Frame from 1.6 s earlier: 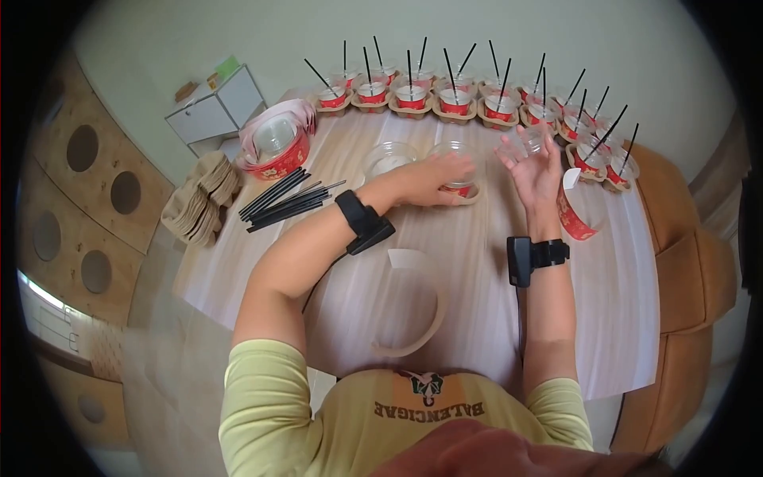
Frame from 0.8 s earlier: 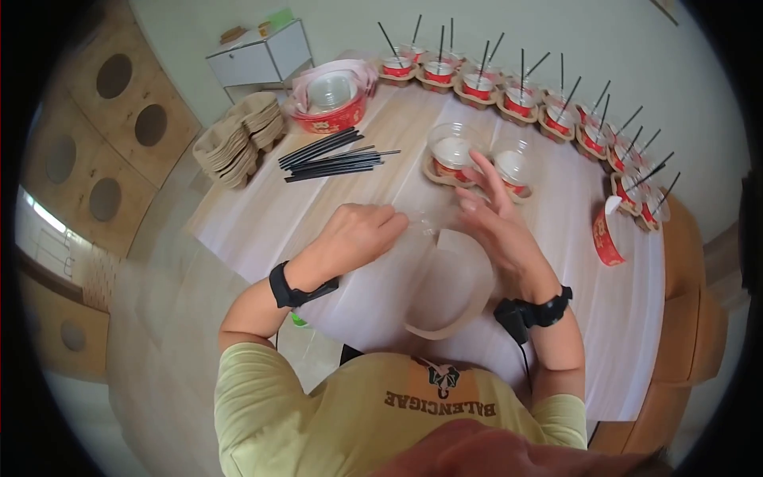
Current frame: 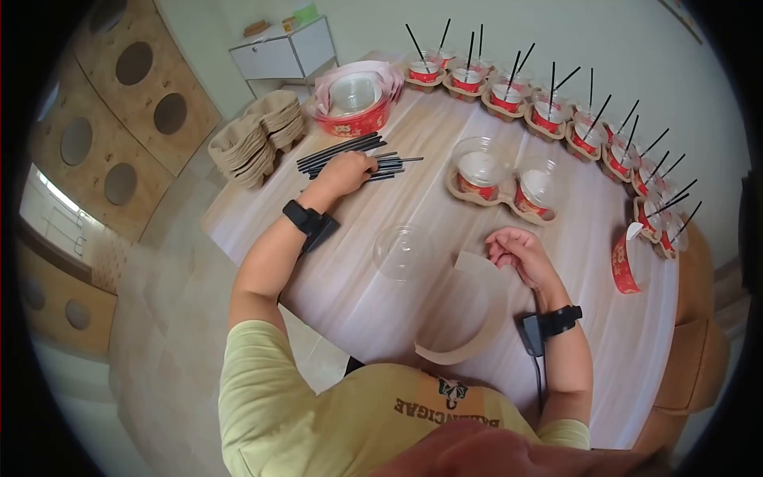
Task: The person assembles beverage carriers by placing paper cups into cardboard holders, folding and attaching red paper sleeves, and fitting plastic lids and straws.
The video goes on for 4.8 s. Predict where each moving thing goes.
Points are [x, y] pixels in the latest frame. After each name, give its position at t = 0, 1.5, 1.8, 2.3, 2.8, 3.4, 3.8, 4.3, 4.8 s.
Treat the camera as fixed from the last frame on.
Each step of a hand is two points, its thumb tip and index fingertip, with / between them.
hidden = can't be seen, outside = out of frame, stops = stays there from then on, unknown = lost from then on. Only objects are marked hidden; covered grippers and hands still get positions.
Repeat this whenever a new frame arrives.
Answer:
black straw: hidden hidden hidden hidden hidden hidden [456, 143] [482, 104] [492, 127]
black straw: hidden hidden hidden hidden hidden hidden [465, 146] [468, 93] [486, 110]
small bunch of black straws: hidden [361, 169] [361, 169] [366, 171] [364, 209] stops
left hand: [368, 175]/[372, 170] [339, 142]/[340, 137] [337, 142]/[338, 137] [359, 164]/[360, 149] [359, 171]/[362, 159] [355, 176]/[358, 167] [412, 135]/[413, 128] [461, 102]/[463, 99] [482, 132]/[481, 132]

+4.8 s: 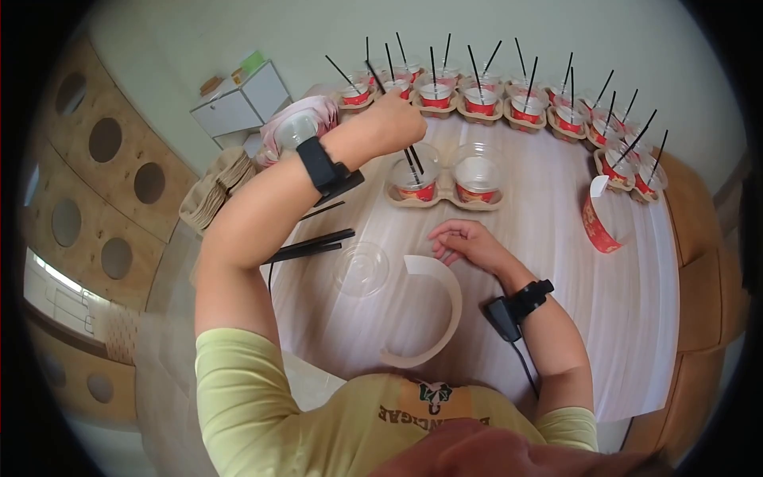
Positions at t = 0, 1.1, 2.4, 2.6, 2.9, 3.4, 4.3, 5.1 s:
cardboard carrier with two red cups: [445, 188] [445, 188] [445, 188] [444, 188] [475, 179] [541, 156] [552, 152] [552, 152]
red and white paper sleeve: [591, 223] [591, 223] [591, 223] [593, 218] [591, 225] [578, 275] [543, 310] [497, 314]
red and white paper sleeve: [454, 305] [454, 305] [454, 305] [454, 305] [454, 305] [454, 305] [454, 305] [438, 264]
black straw: [397, 131] [406, 148] [406, 148] [409, 154] [446, 140] [525, 123] [538, 117] [538, 117]
black straw: [396, 117] [476, 115] [478, 147] [478, 147] [512, 148] [578, 127] [584, 124] [584, 124]
left hand: [399, 138]/[398, 139] [479, 150]/[475, 148] [365, 216]/[374, 192] [390, 205]/[397, 191] [425, 195]/[432, 183] [505, 170]/[499, 166] [479, 173]/[486, 157] [373, 333]/[384, 322]
right hand: [440, 239]/[431, 238] [439, 239]/[429, 239] [537, 227]/[537, 216] [590, 236]/[597, 211] [597, 247]/[600, 229] [606, 299]/[604, 293] [588, 318]/[579, 312] [542, 323]/[536, 315]

